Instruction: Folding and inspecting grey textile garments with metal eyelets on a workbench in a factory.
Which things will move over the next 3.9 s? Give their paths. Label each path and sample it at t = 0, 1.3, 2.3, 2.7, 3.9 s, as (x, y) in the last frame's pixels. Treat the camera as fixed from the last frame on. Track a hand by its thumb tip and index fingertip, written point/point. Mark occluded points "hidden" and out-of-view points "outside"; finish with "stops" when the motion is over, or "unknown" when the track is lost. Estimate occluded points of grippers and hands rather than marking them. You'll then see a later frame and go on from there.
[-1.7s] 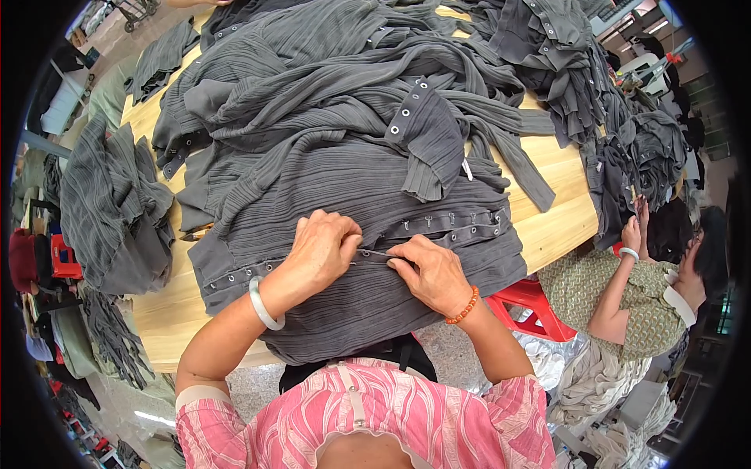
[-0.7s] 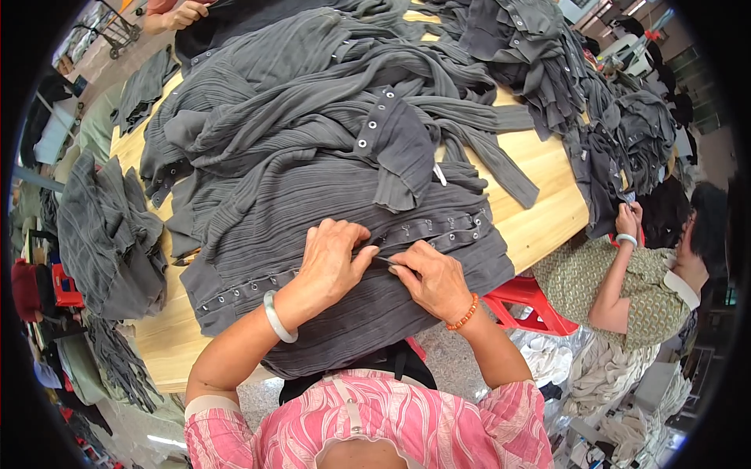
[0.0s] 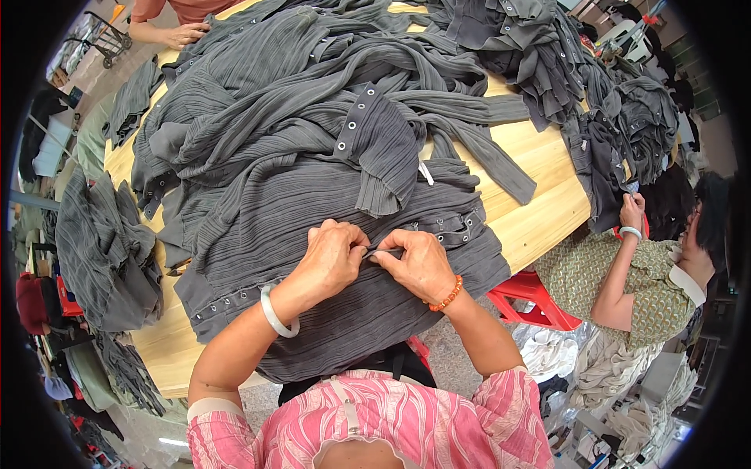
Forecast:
left hand: (362, 249)/(363, 246) (391, 247)/(390, 228) (410, 234)/(405, 227) (411, 232)/(407, 230) (404, 234)/(401, 235)
right hand: (374, 254)/(384, 247) (404, 263)/(405, 254) (429, 251)/(432, 247) (421, 241)/(425, 238) (430, 244)/(435, 241)

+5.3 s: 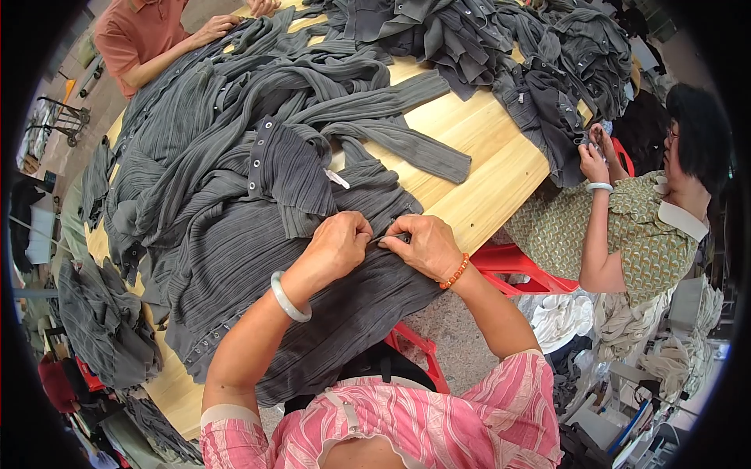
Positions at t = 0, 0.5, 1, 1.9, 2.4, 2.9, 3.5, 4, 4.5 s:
grey ribbed garment with metal eyelets: (307, 279) (316, 272) (297, 284) (310, 276) (309, 277) (288, 292) (284, 283) (258, 295) (267, 294)
left hand: (364, 235)/(363, 235) (388, 224)/(385, 215) (390, 228)/(388, 226) (395, 221)/(391, 217) (407, 213)/(406, 213) (415, 223)/(415, 218) (210, 252)/(193, 231) (218, 283)/(204, 277) (207, 313)/(201, 296)
right hand: (385, 242)/(393, 236) (404, 237)/(408, 229) (400, 232)/(407, 227) (425, 237)/(428, 233) (419, 220)/(426, 220) (457, 196)/(464, 194) (335, 89)/(321, 72) (241, 245)/(191, 229) (381, 114)/(361, 89)

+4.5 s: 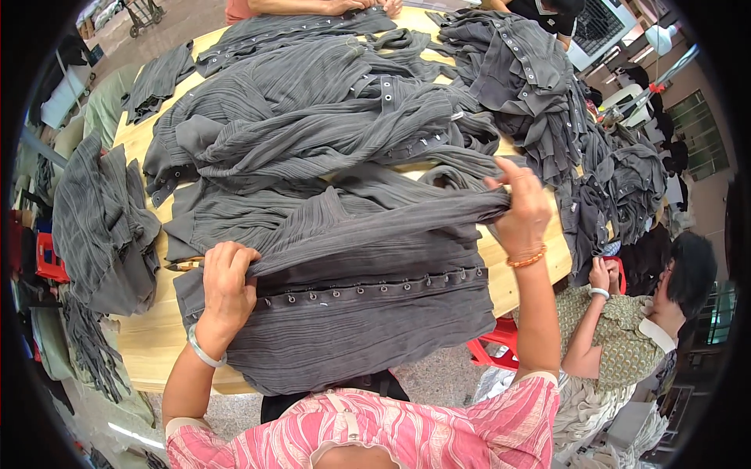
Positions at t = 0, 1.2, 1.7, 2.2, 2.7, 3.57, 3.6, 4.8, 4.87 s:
grey ribbed garment with metal eyelets: (352, 287) (337, 299) (342, 301) (352, 304) (324, 318) (311, 349) (311, 348) (372, 291) (374, 291)
left hand: (245, 277)/(253, 258) (213, 292)/(233, 259) (204, 305)/(217, 280) (205, 325)/(213, 297) (262, 396)/(261, 394) (291, 400)/(288, 383) (291, 398)/(290, 379) (244, 323)/(240, 314) (245, 321)/(242, 311)
right hand: (498, 181)/(500, 158) (602, 221)/(605, 202) (575, 204)/(586, 179) (409, 296)/(393, 276) (364, 385)/(366, 375) (569, 456)/(565, 441) (593, 449)/(590, 439) (649, 222)/(649, 208) (648, 224)/(649, 210)

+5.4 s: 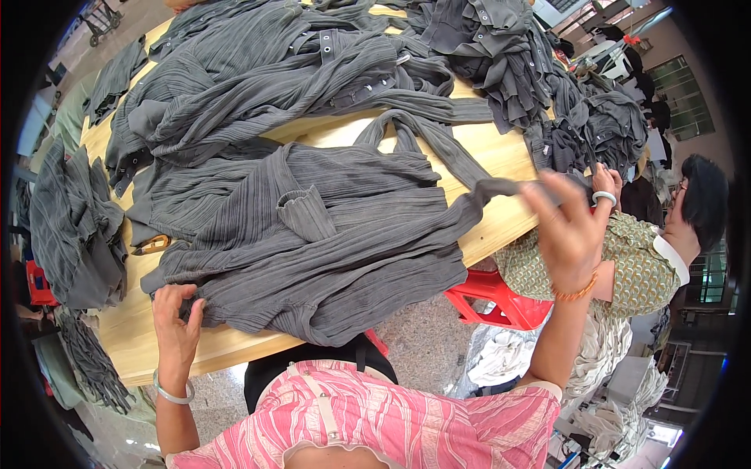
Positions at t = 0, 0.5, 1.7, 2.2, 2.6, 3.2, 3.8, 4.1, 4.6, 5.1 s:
grey ribbed garment with metal eyelets: (323, 244) (302, 248) (348, 230) (364, 234) (359, 230) (305, 275) (292, 287) (275, 308) (121, 329) (84, 212)
left hand: (199, 304)/(192, 292) (183, 312)/(148, 285) (309, 310)/(278, 270) (332, 344)/(311, 305) (355, 319)/(365, 315) (250, 320)/(262, 302) (274, 308)/(275, 285) (260, 321)/(257, 296) (104, 331)/(101, 293) (48, 202)/(54, 198)
right hand: (538, 208)/(525, 187) (365, 276)/(352, 241) (335, 236)/(359, 195) (434, 201)/(452, 161) (366, 197)/(370, 157) (356, 243)/(371, 214) (318, 304)/(327, 283) (297, 283)/(294, 258) (133, 289)/(113, 253) (61, 169)/(83, 151)

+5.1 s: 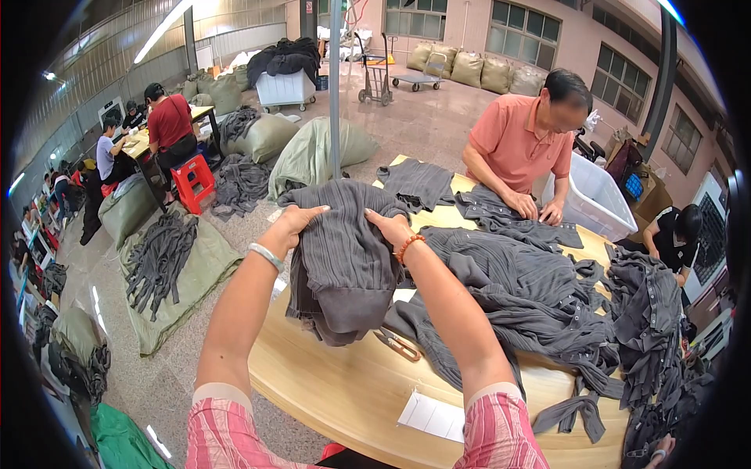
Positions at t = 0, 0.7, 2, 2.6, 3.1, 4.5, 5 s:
grey ribbed garment with metal eyelets: (344, 252) (338, 266) (336, 254) stops
grey ribbed garment with metal eyelets: (428, 331) (428, 331) (458, 362) (475, 410) (468, 417) (451, 405) (454, 353)
orange-handled thread snips: (398, 344) (398, 344) (398, 344) (367, 325) (375, 331) stops
left hand: (324, 204)/(323, 205) (341, 209)/(308, 190) (357, 267)/(356, 229) (388, 363)/(397, 348) (432, 384)/(445, 372) (420, 395)/(431, 378) (461, 311)/(463, 306)
right hand: (361, 206)/(375, 213) (343, 203)/(367, 186) (456, 393)/(459, 379) (476, 455)/(479, 445) (499, 371)/(495, 362) (503, 428)/(503, 405) unknown

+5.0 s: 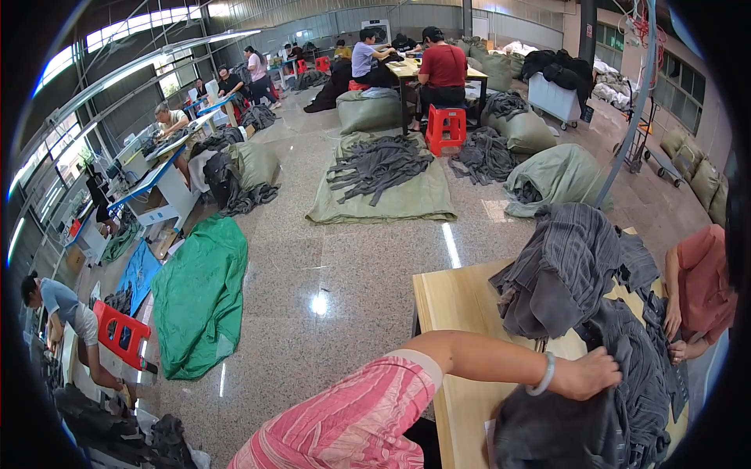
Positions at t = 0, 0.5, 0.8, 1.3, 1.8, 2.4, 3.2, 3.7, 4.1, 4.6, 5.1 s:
grey ribbed garment with metal eyelets: (561, 422) (537, 434) (535, 447) (535, 447) (539, 452) outside outside outside outside outside outside
left hand: (602, 393)/(608, 390) (511, 423)/(533, 420) outside outside outside (429, 448)/(434, 454) (478, 393)/(490, 397) (543, 408)/(571, 404) (523, 427)/(531, 432) (491, 441)/(511, 450) (522, 463)/(535, 459)

